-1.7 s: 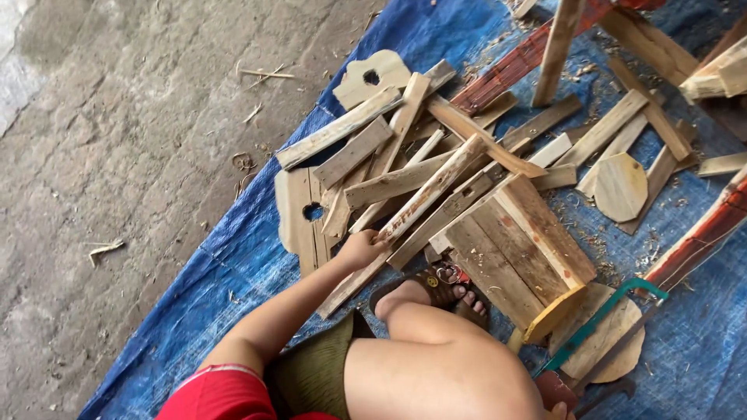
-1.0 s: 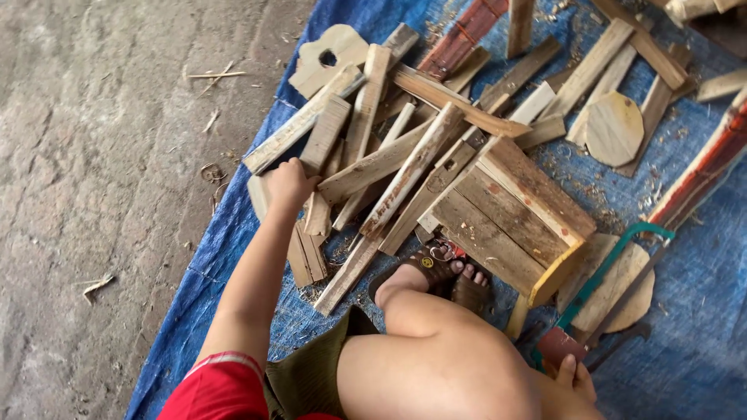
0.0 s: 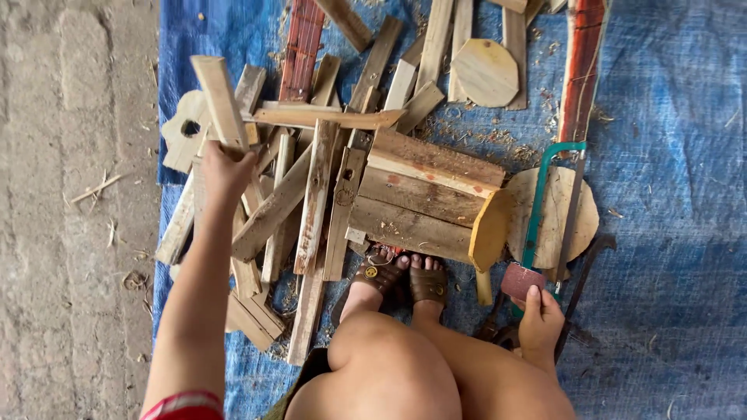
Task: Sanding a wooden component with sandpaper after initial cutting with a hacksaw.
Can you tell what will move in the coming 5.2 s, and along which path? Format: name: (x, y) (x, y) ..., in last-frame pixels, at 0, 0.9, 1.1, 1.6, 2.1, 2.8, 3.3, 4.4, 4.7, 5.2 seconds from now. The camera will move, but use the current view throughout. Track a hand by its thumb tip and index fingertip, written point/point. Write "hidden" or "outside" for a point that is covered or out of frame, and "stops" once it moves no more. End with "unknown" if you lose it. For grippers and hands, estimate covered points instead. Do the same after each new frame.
flat wooden slat: (224, 111) (392, 227) (398, 237) (429, 241) (451, 254) (415, 244) (396, 238) (416, 247) (404, 260) (400, 258)
small reddish sandpaper piece: (522, 282) (494, 263) (483, 252) (421, 214) (415, 224) (408, 241) (399, 231) (419, 216) (387, 231) (410, 221)
left hand: (255, 160)/(231, 149) (377, 226)/(380, 201) (307, 255)/(330, 224) (374, 239)/(389, 256) (415, 290)/(422, 298) (394, 260)/(396, 237) (376, 225)/(378, 221) (388, 232)/(389, 234) (369, 262)/(372, 257) (360, 264)/(363, 250)
right hand: (535, 289)/(524, 286) (505, 273)/(496, 274) (486, 260)/(479, 263) (429, 225)/(422, 217) (424, 239)/(415, 228) (421, 252)/(409, 242) (414, 256)/(395, 238) (426, 232)/(417, 223) (408, 248)/(391, 238) (414, 241)/(406, 228)

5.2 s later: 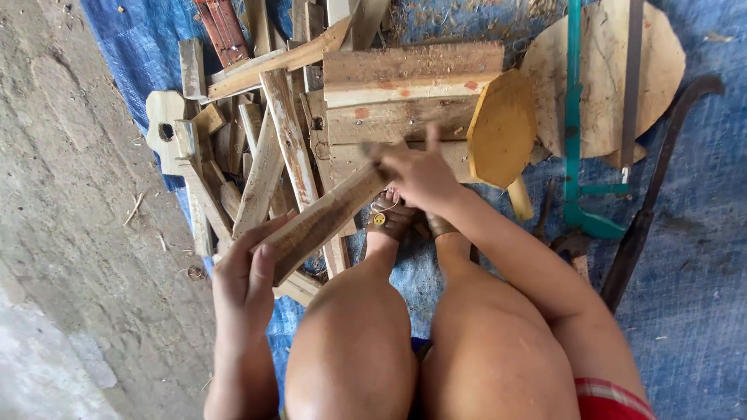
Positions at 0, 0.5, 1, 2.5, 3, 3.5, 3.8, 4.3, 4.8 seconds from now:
flat wooden slat: (327, 215) (331, 210) (333, 191) (322, 206) (329, 205) (331, 204) (331, 202) (330, 206) (330, 209)
small reddish sandpaper piece: (372, 153) (390, 132) (392, 105) (382, 137) (370, 149) (379, 136) (355, 162) (377, 145) (383, 148)
left hand: (262, 241)/(279, 219) (295, 242)/(268, 202) (310, 242)/(306, 216) (282, 250)/(279, 272) (294, 256)/(292, 276) (298, 257)/(294, 278) (304, 261)/(301, 273) stops
right hand: (384, 174)/(369, 162) (396, 151)/(392, 138) (398, 117)/(400, 121) (396, 151)/(397, 155) (388, 166)/(387, 165) (395, 152)/(393, 154) (382, 174)/(373, 169) (396, 161)/(393, 158) (403, 163)/(391, 158)

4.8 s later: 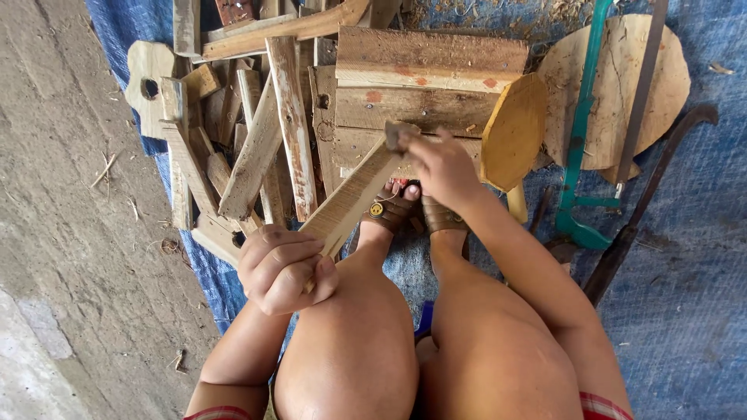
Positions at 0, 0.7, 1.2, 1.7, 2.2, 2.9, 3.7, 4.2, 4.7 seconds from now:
flat wooden slat: (353, 198) (351, 199) (350, 199) (344, 199) (335, 194) (341, 192) (338, 189) (329, 185) (336, 186)
small reddish sandpaper piece: (396, 136) (378, 153) (395, 129) (398, 132) (399, 131) (390, 139) (376, 149) (390, 130) (386, 138)
left hand: (327, 255)/(316, 266) (324, 256)/(314, 268) (324, 254)/(317, 264) (305, 246)/(288, 240) (311, 252)/(272, 176) (312, 222)/(298, 186) (300, 208)/(289, 173) (284, 206)/(275, 175) (296, 207)/(284, 171)
right hand: (414, 155)/(404, 148) (400, 166)/(396, 164) (412, 147)/(414, 147) (413, 147)/(415, 142) (412, 152)/(408, 132) (406, 157)/(397, 152) (393, 164)/(391, 169) (411, 149)/(404, 144) (402, 154)/(395, 152)

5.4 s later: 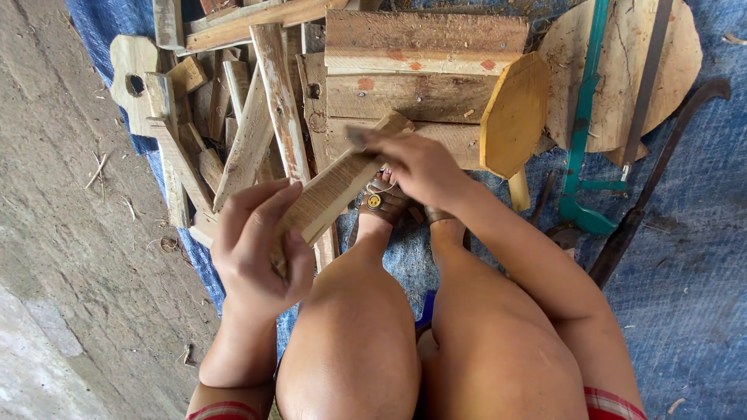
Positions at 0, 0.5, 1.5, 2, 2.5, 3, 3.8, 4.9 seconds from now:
flat wooden slat: (333, 190) (340, 192) (359, 198) (360, 204) (363, 198) stops
small reddish sandpaper piece: (357, 138) (340, 151) (369, 138) (362, 146) (365, 145) (362, 145) (366, 142) (368, 140)
left hand: (295, 224)/(296, 187) (292, 239)/(326, 196) (333, 254)/(368, 247) (333, 248)/(380, 238) stops
right hand: (390, 164)/(373, 150) (360, 166)/(351, 167) (391, 153)/(378, 135) (392, 157)/(365, 155) (383, 155)/(374, 160) (392, 154)/(365, 154) (387, 149)/(380, 157) (389, 146)/(384, 153)

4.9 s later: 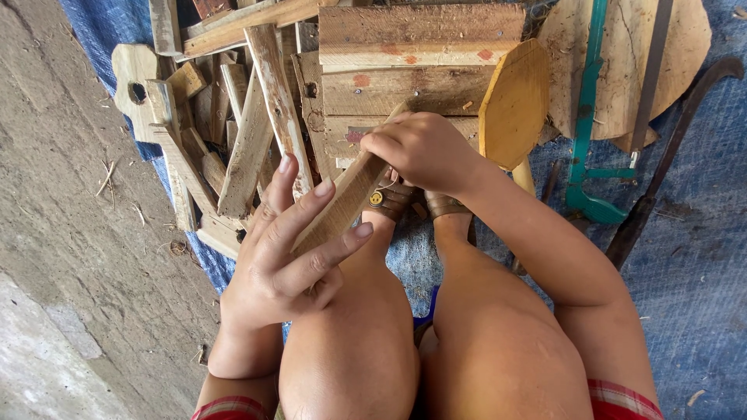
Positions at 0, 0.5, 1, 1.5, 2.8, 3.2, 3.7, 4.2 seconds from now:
left hand: (322, 243)/(361, 232) (320, 244)/(362, 232) (334, 254)/(359, 231) (331, 256)/(357, 231) (329, 249)/(360, 230) (331, 257)/(358, 229) (335, 265)/(359, 230) (329, 257)/(357, 229)
right hand: (380, 139)/(374, 147) (384, 152)/(353, 147) (378, 146)/(366, 145) (375, 153)/(350, 147) (374, 145)/(363, 151) (376, 149)/(351, 146) (372, 145)/(363, 150) (378, 145)/(354, 144)

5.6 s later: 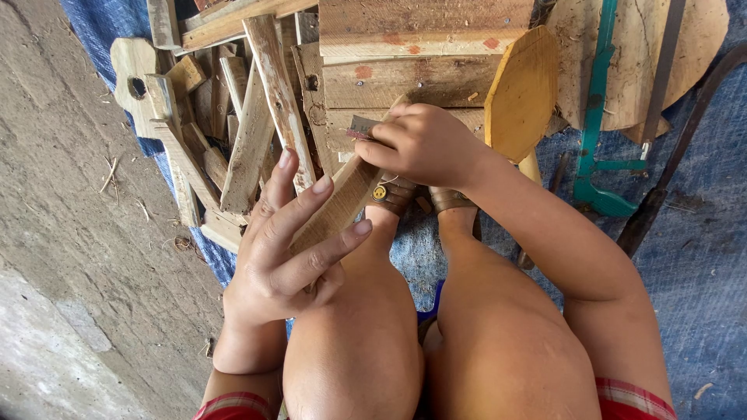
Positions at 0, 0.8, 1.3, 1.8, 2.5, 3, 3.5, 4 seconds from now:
flat wooden slat: (348, 190) (342, 189) (330, 184) (314, 181) (304, 146) (266, 133) (273, 130) (311, 128)
small reddish sandpaper piece: (361, 128) (354, 129) (350, 130) (382, 126) (515, 98) (647, 129) (655, 102) (620, 100)
left hand: (337, 260)/(361, 229) (310, 233)/(325, 213) (276, 226)/(261, 198) (248, 220)/(240, 174) (216, 178)/(241, 194) (236, 198)/(240, 206) (254, 204)/(264, 203) (336, 160)/(336, 159)
right hand: (379, 136)/(363, 143) (384, 126)/(362, 105) (374, 166)/(347, 152) (391, 143)/(385, 142) (536, 115)/(536, 110) (668, 145)/(669, 140) (647, 130)/(663, 117) (599, 171)/(605, 180)

